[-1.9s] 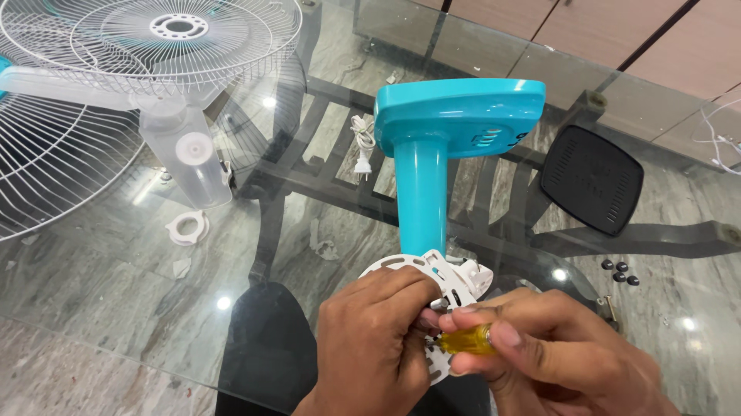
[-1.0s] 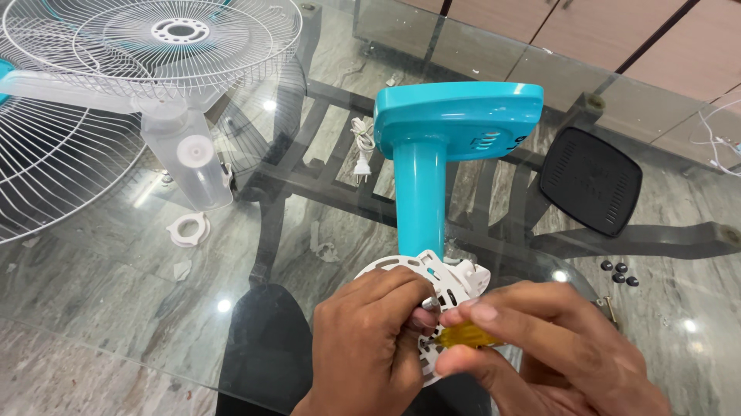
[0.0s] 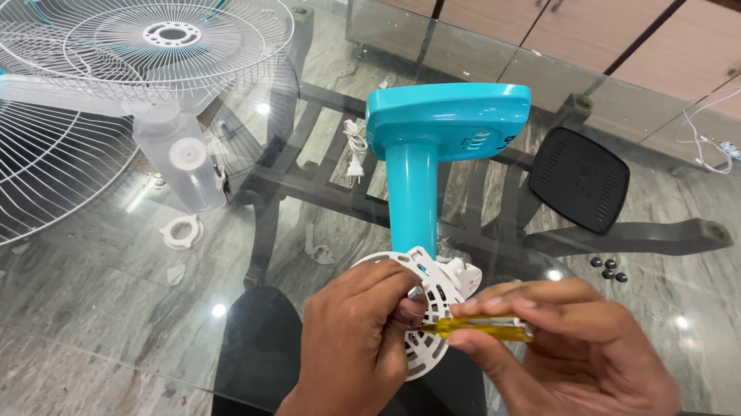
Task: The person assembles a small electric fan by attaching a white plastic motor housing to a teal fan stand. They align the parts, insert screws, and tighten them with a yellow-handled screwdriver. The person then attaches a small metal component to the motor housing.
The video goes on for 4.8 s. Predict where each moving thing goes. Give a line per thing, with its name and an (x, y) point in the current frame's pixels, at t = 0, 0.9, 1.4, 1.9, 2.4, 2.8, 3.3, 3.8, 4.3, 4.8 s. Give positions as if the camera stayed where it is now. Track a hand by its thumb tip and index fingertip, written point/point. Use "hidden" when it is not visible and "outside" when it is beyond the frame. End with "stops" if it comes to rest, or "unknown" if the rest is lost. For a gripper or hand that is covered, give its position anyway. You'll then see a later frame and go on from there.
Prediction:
yellow-handled screwdriver: (477, 328) (503, 326) (494, 370) (482, 343) (525, 345) (600, 341) (569, 344) (528, 332) (507, 295) (430, 215)
white plastic motor housing: (417, 312) (412, 313) (400, 316) (401, 330) (394, 293) (391, 290) (392, 301) (399, 274) (398, 324) (397, 325)
teal fan stand: (427, 148) (427, 148) (434, 150) (433, 155) (433, 161) (433, 161) (433, 161) (433, 161) (433, 161) (410, 146)
left hand: (409, 303)/(416, 293) (436, 350)/(387, 283) (402, 337)/(379, 280) (366, 308)/(372, 299) (381, 321)/(364, 280) (382, 313)/(365, 275) (364, 310)/(336, 276) (388, 314)/(402, 252) (414, 364)/(397, 308) (416, 356)/(391, 307)
right hand: (473, 326)/(520, 301) (504, 279)/(491, 259) (471, 328)/(476, 300) (481, 345)/(484, 319) (528, 317)/(516, 297) (555, 329)/(564, 327) (536, 331)/(538, 332) (504, 312)/(499, 324) (485, 264)/(473, 280) (396, 214)/(406, 228)

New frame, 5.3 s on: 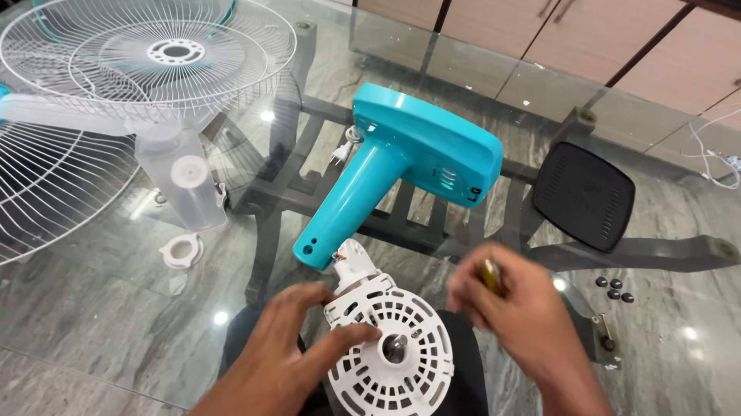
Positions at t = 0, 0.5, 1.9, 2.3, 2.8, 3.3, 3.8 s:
yellow-handled screwdriver: (491, 277) (519, 375) (507, 342) (509, 344) (542, 368) (535, 382) hidden
white plastic motor housing: (389, 347) (418, 348) (447, 324) (454, 307) stops
left hand: (349, 384)/(366, 332) (383, 364)/(384, 349) (463, 317)/(462, 319) (469, 308)/(466, 313) (459, 313)/(474, 307) (458, 315)/(478, 312) (469, 321)/(477, 314)
right hand: (454, 279)/(460, 284) (490, 382)/(491, 337) (491, 351)/(485, 309) (492, 357)/(490, 310) (529, 371)/(521, 357) (491, 377)/(498, 358) (481, 363)/(487, 348)

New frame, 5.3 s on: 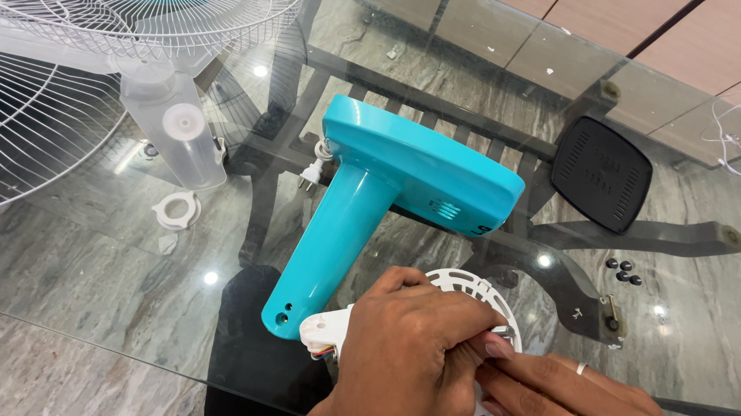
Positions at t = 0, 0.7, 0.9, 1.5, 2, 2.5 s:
yellow-handled screwdriver: hidden hidden hidden hidden (549, 387) (515, 392)
white plastic motor housing: (459, 318) (461, 320) (461, 321) (464, 329) (468, 331) (459, 328)
left hand: (486, 339)/(491, 339) (490, 339)/(489, 336) (490, 339)/(489, 336) (486, 336)/(489, 333) (490, 333)/(492, 327) (480, 310)/(477, 316)
right hand: (492, 396)/(483, 362) (483, 381)/(479, 356) (478, 376)/(492, 360) (496, 378)/(491, 341) (525, 362)/(508, 335) (538, 342)/(515, 329)

